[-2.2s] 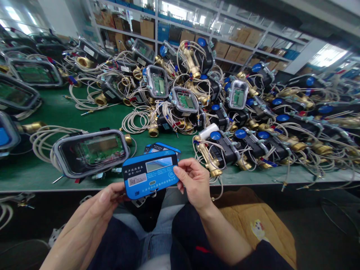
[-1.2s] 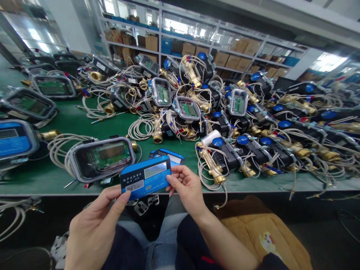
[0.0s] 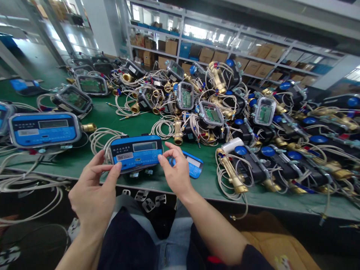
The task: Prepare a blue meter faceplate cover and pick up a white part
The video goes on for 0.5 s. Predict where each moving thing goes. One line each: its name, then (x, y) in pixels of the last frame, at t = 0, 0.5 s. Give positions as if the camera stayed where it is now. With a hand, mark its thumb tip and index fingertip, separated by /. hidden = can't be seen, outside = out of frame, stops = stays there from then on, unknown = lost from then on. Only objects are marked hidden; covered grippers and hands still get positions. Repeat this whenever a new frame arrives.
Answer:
blue meter faceplate cover: (137, 154) (138, 164)
left hand: (122, 163)/(115, 165) (121, 175)/(112, 180)
right hand: (159, 155)/(161, 159) (161, 165)/(165, 167)

